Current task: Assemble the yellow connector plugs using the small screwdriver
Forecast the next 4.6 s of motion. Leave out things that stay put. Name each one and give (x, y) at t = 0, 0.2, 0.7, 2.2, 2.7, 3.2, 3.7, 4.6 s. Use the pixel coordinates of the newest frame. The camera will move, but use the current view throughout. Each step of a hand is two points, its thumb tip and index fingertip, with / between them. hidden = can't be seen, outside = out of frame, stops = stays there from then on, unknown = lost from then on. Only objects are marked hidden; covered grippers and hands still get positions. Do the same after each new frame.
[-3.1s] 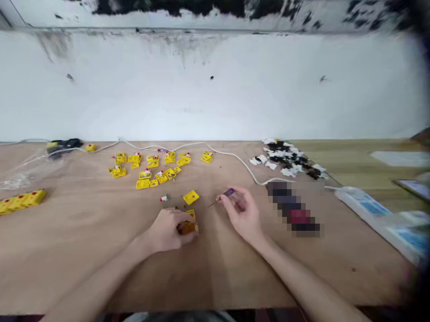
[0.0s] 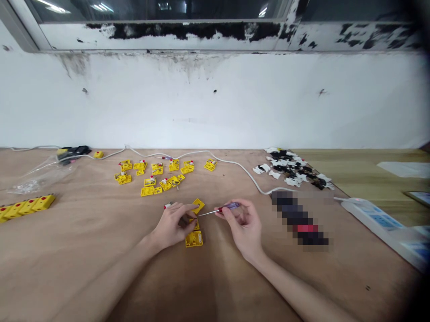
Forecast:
small screwdriver with purple and red handle: (220, 209) (218, 210) (216, 212) (211, 213) (211, 214) (205, 216) (199, 214) (199, 221)
left hand: (193, 219)/(199, 208) (194, 220)/(200, 210) (192, 223)/(202, 213) (195, 244)/(200, 243) stops
right hand: (226, 209)/(232, 203) (224, 210)/(230, 204) (217, 215)/(222, 206) (214, 214)/(218, 201) (215, 217)/(214, 205) (207, 220)/(203, 209) (203, 218)/(197, 204) (201, 221)/(196, 214)

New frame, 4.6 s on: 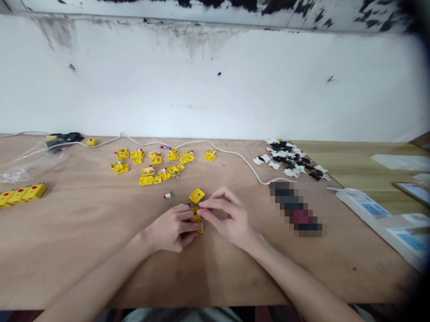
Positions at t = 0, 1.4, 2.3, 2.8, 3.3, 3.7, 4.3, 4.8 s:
small screwdriver with purple and red handle: (203, 210) (202, 213) (205, 207) (205, 211) (204, 212) (207, 203) (212, 197) (223, 194)
left hand: (196, 232)/(202, 233) (196, 233)/(201, 236) (197, 233)/(200, 238) (198, 233)/(201, 239) (198, 233)/(201, 239) (199, 233)/(204, 236) (202, 233)/(199, 233) (171, 200)/(174, 201)
right hand: (204, 210)/(199, 204) (207, 214)/(195, 209) (205, 211)/(192, 199) (207, 210)/(193, 206) (207, 212)/(196, 210) (210, 203)/(201, 204) (210, 201)/(206, 195) (227, 182)/(223, 175)

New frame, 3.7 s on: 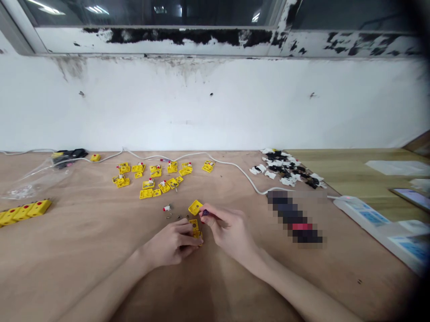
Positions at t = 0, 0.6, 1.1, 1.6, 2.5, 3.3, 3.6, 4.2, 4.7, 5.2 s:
small screwdriver with purple and red handle: (204, 215) (209, 209) (220, 205) (214, 210) (215, 209) (216, 209) (217, 208) (216, 204) (213, 208) (213, 207)
left hand: (198, 246)/(203, 248) (201, 245)/(198, 246) (171, 212)/(173, 214) (162, 214)/(163, 215) (156, 209)/(161, 205) (177, 223)/(183, 224) (175, 224)/(177, 223) (182, 219)/(183, 222) (190, 218)/(185, 226) (192, 214)/(190, 223)
right hand: (207, 214)/(198, 216) (207, 212)/(203, 206) (222, 193)/(220, 187) (216, 201)/(212, 193) (218, 198)/(216, 193) (219, 198)/(216, 193) (218, 198)/(216, 193) (224, 199)/(225, 194) (221, 203)/(222, 199) (222, 204)/(224, 199)

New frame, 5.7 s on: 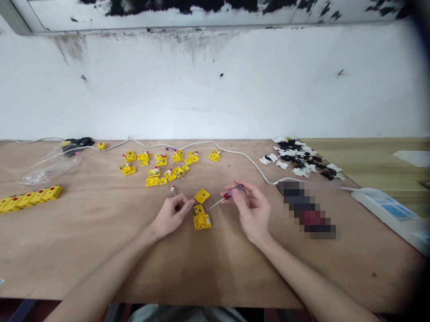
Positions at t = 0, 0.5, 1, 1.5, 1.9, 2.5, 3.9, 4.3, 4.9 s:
small screwdriver with purple and red handle: (226, 196) (223, 202) (220, 205) (218, 203) (216, 205) (214, 211) (214, 211) (211, 206) (214, 212)
left hand: (195, 202)/(186, 212) (200, 210)/(182, 214) (204, 229)/(199, 214) (204, 229)/(202, 217) stops
right hand: (233, 191)/(234, 183) (225, 198)/(224, 189) (223, 204)/(221, 192) (221, 203)/(218, 190) (219, 208)/(219, 194) (215, 215)/(210, 202) (215, 213)/(206, 205) (214, 212)/(201, 202) (212, 218)/(202, 208)

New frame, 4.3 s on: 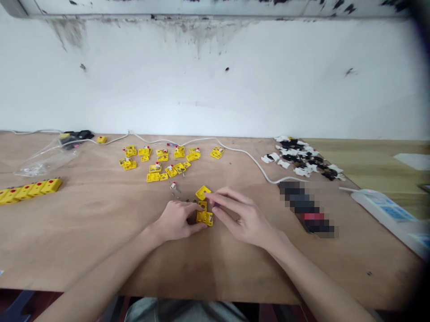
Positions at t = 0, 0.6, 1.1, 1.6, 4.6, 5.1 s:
right hand: (217, 210)/(204, 199) (215, 216)/(204, 205) (222, 209)/(210, 199) (216, 208)/(217, 203) unknown

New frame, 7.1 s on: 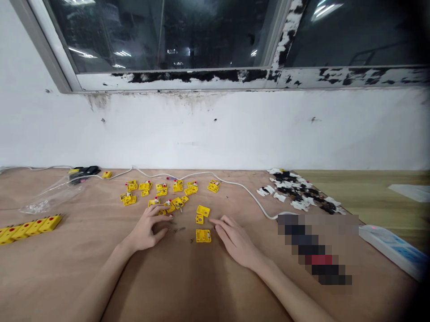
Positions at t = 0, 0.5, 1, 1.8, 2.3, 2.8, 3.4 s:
small screwdriver with purple and red handle: (220, 229) (220, 225) (222, 224) (226, 223) (222, 216) (228, 222) (228, 222)
open yellow connector housing: (203, 236) (203, 236) (202, 239) (202, 241) (202, 240) (196, 255) (198, 255)
small white and red insert: hidden (169, 218) hidden hidden (173, 219) (173, 221) (194, 236)
left hand: (165, 229)/(174, 220) (169, 231)/(173, 233) (174, 231)/(178, 232) (187, 234)/(191, 223) (171, 220)/(176, 219) (172, 220)/(176, 220) (192, 235)/(196, 236)
right hand: (217, 228)/(209, 222) (222, 225)/(214, 220) (210, 240)/(205, 234) (211, 238)/(205, 239) (218, 232)/(209, 227) (205, 264)/(194, 250) (201, 243)/(197, 235)

